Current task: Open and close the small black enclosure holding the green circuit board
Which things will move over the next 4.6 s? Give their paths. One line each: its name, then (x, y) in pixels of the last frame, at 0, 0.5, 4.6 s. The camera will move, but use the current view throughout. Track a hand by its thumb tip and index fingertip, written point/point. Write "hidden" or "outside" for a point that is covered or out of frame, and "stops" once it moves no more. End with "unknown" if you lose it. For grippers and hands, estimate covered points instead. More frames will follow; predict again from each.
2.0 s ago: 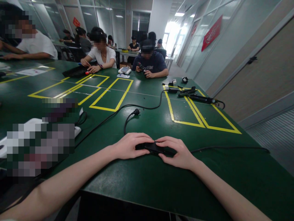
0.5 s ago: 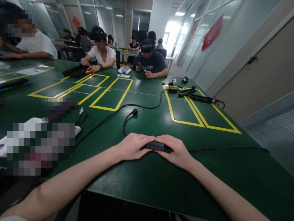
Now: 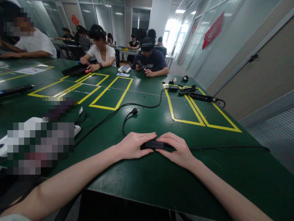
black enclosure base: (154, 147) (154, 148) (211, 125)
black enclosure lid: (154, 144) (155, 145) (218, 124)
left hand: (152, 149)/(158, 138) (151, 150)/(157, 139) (147, 144)/(149, 145)
right hand: (158, 148)/(155, 142) (157, 148)/(154, 143) (211, 123)/(216, 123)

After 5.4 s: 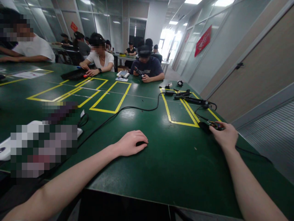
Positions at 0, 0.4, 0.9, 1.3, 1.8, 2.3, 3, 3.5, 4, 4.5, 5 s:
black enclosure base: (206, 128) (193, 135) (152, 156) (156, 158) (157, 154) (157, 154) (157, 154) (157, 154) (155, 146) (154, 148) (153, 149)
black enclosure lid: (214, 125) (194, 134) (153, 152) (153, 145) (150, 134) stops
green circuit board with power cord: (216, 126) (193, 137) (152, 157) (153, 153) (151, 148) (152, 144) (152, 141) (151, 151) (152, 147) stops
left hand: (146, 145)/(148, 147) (146, 145)/(148, 147) (154, 166)/(153, 151) (151, 158)/(152, 148) (150, 154)/(152, 141) (148, 146)/(151, 143) (143, 139)/(145, 138) (141, 149)/(144, 149) (143, 145)/(144, 145) (144, 146)/(145, 147) (144, 148)/(144, 148)

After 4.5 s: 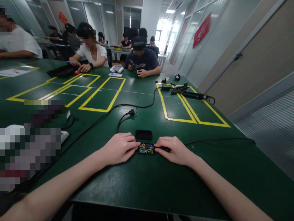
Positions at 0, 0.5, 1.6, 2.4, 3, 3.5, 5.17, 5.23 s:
black enclosure base: (146, 151) (146, 151) (147, 151) (148, 153) (148, 151) (146, 148) (153, 150) (153, 150)
black enclosure lid: (144, 135) (144, 135) (147, 140) (148, 149) (149, 147) (147, 146) (153, 146) (153, 147)
left hand: (138, 147)/(139, 147) (138, 149)/(138, 148) (135, 140)/(137, 144) (141, 158)/(145, 148) (143, 150)/(146, 143) (145, 151)/(147, 141) (144, 147)/(152, 142) (144, 147)/(151, 142)
right hand: (155, 149)/(156, 151) (155, 151)/(157, 154) (153, 143)/(151, 139) (155, 157)/(152, 150) (151, 155)/(147, 146) (150, 151)/(144, 143) (152, 155)/(150, 144) (151, 157)/(150, 145)

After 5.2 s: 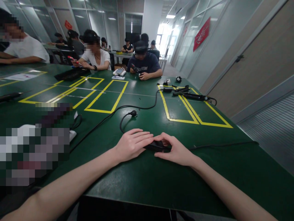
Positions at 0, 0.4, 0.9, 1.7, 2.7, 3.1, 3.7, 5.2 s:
black enclosure base: (156, 149) (174, 121) (209, 115) (207, 122) (207, 123) hidden hidden (146, 157)
black enclosure lid: (156, 145) (175, 118) (209, 112) (207, 119) (214, 120) hidden hidden (147, 136)
green circuit board with power cord: hidden hidden hidden hidden (206, 120) hidden hidden (149, 147)
left hand: (148, 146)/(154, 141) (146, 142)/(155, 131) (147, 149)/(153, 144) (146, 151)/(151, 147) (146, 150)/(150, 147) (146, 150)/(150, 147) (146, 150)/(150, 148) (147, 151)/(152, 138)
right hand: (154, 155)/(153, 144) (177, 124)/(180, 124) (203, 115)/(212, 116) (202, 123)/(206, 122) (217, 120)/(215, 120) unknown

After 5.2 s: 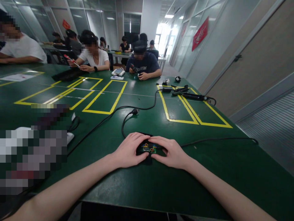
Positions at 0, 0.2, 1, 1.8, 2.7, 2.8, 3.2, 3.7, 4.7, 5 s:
black enclosure base: (146, 159) (147, 154) (147, 154) (147, 154) (148, 149) (147, 149) stops
green circuit board with power cord: (149, 149) (149, 149) (146, 141) (148, 141) (147, 146) stops
left hand: (146, 153)/(151, 139) (142, 146)/(146, 142) (138, 140)/(140, 136) (138, 138)/(136, 142) (137, 149)/(133, 150) (137, 147)/(133, 149) (139, 145)/(140, 145) (140, 142)/(140, 144) (142, 147)/(140, 145) (142, 147)/(140, 144)
right hand: (151, 154)/(146, 143) (151, 155)/(146, 143) (160, 144)/(154, 137) (162, 140)/(160, 143) (160, 147)/(159, 148) (159, 147)/(158, 147) (158, 145)/(156, 146) stops

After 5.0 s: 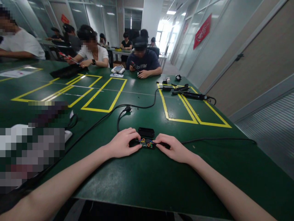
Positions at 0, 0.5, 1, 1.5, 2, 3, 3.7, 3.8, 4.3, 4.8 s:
black enclosure base: (147, 145) (146, 146) (146, 146) (147, 146) (147, 146) (147, 146) (147, 146) (147, 146) (148, 147) (154, 145)
black enclosure lid: (146, 132) (146, 132) (147, 132) (148, 133) (147, 136) (147, 143) (147, 143) (147, 143) (148, 144) (155, 142)
left hand: (140, 146)/(139, 143) (139, 141)/(136, 145) (139, 141)/(143, 126) (138, 141)/(144, 127) (138, 142)/(142, 133) (144, 148)/(146, 141) (146, 149)/(151, 138) (145, 149)/(151, 139) (146, 149)/(151, 140) (146, 146)/(155, 142)
right hand: (156, 145)/(154, 147) (157, 136)/(152, 133) (154, 137)/(154, 132) (155, 137)/(151, 132) (156, 139)/(151, 136) (148, 150)/(146, 142) (151, 148)/(147, 141) (151, 148)/(147, 141) (152, 148)/(148, 143) (152, 145)/(151, 139)

